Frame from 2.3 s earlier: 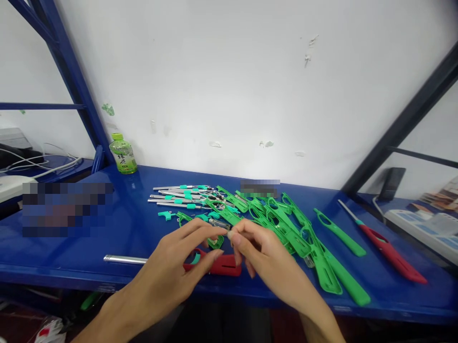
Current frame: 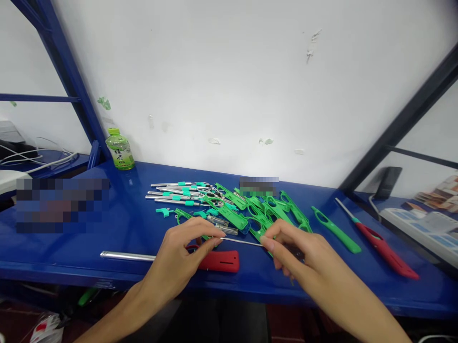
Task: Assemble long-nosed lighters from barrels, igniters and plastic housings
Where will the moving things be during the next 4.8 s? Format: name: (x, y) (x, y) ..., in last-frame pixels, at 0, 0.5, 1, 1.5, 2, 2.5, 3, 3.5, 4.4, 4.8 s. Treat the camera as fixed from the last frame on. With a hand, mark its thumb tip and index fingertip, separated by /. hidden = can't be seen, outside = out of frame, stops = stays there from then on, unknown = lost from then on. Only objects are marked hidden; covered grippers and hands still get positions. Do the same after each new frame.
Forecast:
red long-nosed lighter: (190, 255) (190, 255) (190, 255) (190, 255) (190, 255) (180, 259) (179, 256) (179, 256) (178, 259) (177, 260)
small screwdriver with translucent handle: (262, 246) (262, 243) (263, 244) (268, 242) (264, 220) (248, 228) (246, 228) (244, 228) (248, 238) (244, 235)
left hand: (220, 236)/(228, 239) (221, 237)/(232, 241) (219, 234)/(231, 241) (217, 235)/(224, 238) (223, 242)/(231, 229) (236, 255)/(244, 250) (229, 248)/(238, 249) (230, 254)/(237, 256) (236, 270)/(244, 255) (237, 268)/(244, 261)
right hand: (262, 238)/(269, 257) (264, 235)/(268, 253) (263, 237)/(265, 252) (260, 239)/(262, 247) (258, 226)/(266, 201) (249, 235)/(238, 211) (248, 234)/(235, 212) (244, 236)/(232, 215) (247, 223)/(239, 216) (240, 230)/(230, 221)

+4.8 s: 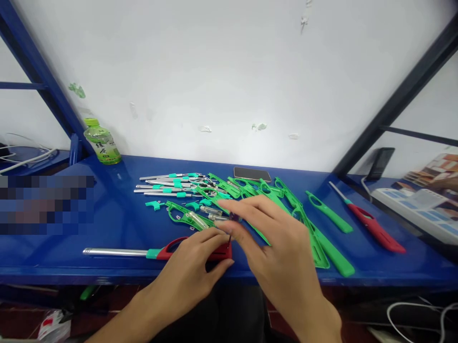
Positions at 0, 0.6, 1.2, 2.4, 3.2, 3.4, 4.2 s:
small screwdriver with translucent handle: (233, 223) (235, 230) (237, 225) (238, 224) (242, 226) (240, 225) (238, 227)
right hand: (228, 218)/(217, 210) (241, 221)/(223, 209) (243, 216)/(222, 202) (246, 217)/(223, 205) (244, 214)/(233, 211) (245, 216)/(227, 203) (247, 218)/(227, 207)

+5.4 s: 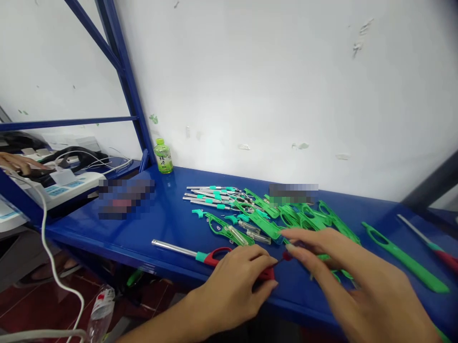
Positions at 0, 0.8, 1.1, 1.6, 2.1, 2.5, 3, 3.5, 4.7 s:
small screwdriver with translucent handle: (288, 255) (284, 256) (281, 255) (288, 259) (285, 259) (284, 265) (287, 258) (290, 250) (278, 251)
left hand: (274, 286)/(280, 269) (276, 288)/(280, 271) (275, 288)/(278, 274) (276, 286)/(282, 270) (270, 271)/(278, 277) (268, 266)/(274, 282) (268, 262)/(273, 280) (278, 291)/(279, 262) (275, 288)/(276, 276)
right hand: (297, 252)/(283, 238) (294, 249)/(282, 244) (295, 251)/(279, 240) (281, 237)/(295, 253) (289, 247)/(287, 252) (283, 252)/(284, 240) (285, 253)/(275, 250) (290, 238)/(276, 231) (283, 246)/(259, 225)

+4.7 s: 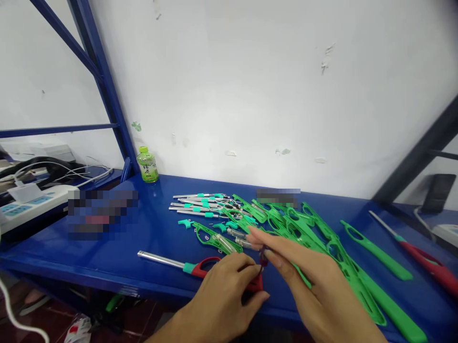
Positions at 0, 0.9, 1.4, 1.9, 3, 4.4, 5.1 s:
red long-nosed lighter: (201, 271) (204, 271) (216, 253) (359, 213) (406, 261) stops
small screwdriver with translucent handle: (263, 258) (280, 259) hidden hidden hidden hidden (357, 250)
blue plastic housing half: hidden hidden hidden hidden hidden (270, 223) (281, 229)
left hand: (265, 295)/(265, 283) (264, 297)/(265, 285) (286, 329)/(296, 328) unknown
right hand: (268, 252)/(244, 233) (281, 239)/(271, 237) (261, 249)/(251, 271) (353, 222)/(341, 237) (349, 238)/(351, 245) (284, 233)/(285, 217) (310, 229)/(304, 220)

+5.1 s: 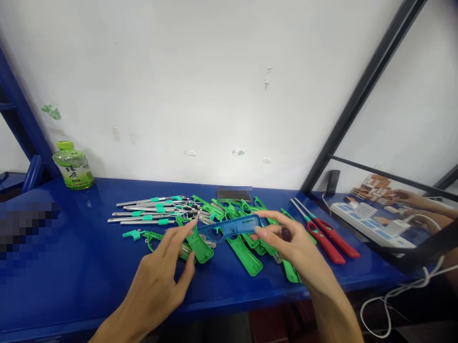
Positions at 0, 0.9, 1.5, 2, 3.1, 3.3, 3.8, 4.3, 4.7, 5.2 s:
small screwdriver with translucent handle: (286, 234) (286, 238) (284, 248) (257, 253) (256, 256) (256, 253) (265, 263) hidden hidden hidden
blue plastic housing half: (233, 227) (233, 236) (229, 253) (214, 255) (211, 261) (213, 256) (213, 274) (206, 265) (190, 304) (202, 274)
metal barrel with teal collar and igniter wires: hidden hidden hidden hidden (158, 213) (154, 207) (150, 204) (149, 206) (152, 210) (156, 214)
left hand: (191, 251)/(197, 222) (191, 252)/(203, 230) (167, 235)/(176, 224) (147, 225)/(160, 221) (150, 221)/(155, 223) (149, 217)/(157, 214) (137, 211)/(146, 207) (142, 214)/(147, 207) (149, 215)/(150, 212) (156, 219)/(162, 208)
right hand: (254, 224)/(252, 215) (258, 229)/(251, 221) (249, 238)/(245, 236) (233, 243)/(227, 243) (231, 247)/(226, 245) (233, 244)/(228, 243) (233, 255)/(233, 257) (226, 260)/(230, 265) (210, 285)/(215, 289) (225, 263)/(221, 267)

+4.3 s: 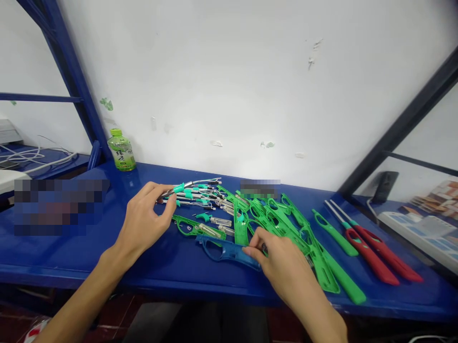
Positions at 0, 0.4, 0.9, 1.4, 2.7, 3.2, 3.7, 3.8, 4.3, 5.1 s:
blue plastic housing half: (229, 252) (214, 283) (225, 259) (224, 268) (224, 267) (224, 267) (224, 267) (225, 268) (224, 265) (220, 265)
metal barrel with teal collar and igniter wires: (180, 189) (183, 192) (186, 196) (176, 227) (169, 250) (171, 252) stops
left hand: (174, 194)/(178, 189) (181, 196)/(181, 194) (186, 201)/(191, 191) (178, 228)/(181, 226) (174, 256)/(181, 254) (176, 251)/(178, 257) (177, 252)/(181, 257) stops
right hand: (249, 250)/(254, 256) (234, 270)/(238, 276) (248, 253)/(243, 256) (242, 279)/(231, 259) (244, 276)/(233, 259) (243, 276)/(232, 260) (244, 276)/(233, 261) (243, 276)/(233, 261) (242, 276)/(232, 260) (225, 287)/(226, 274)

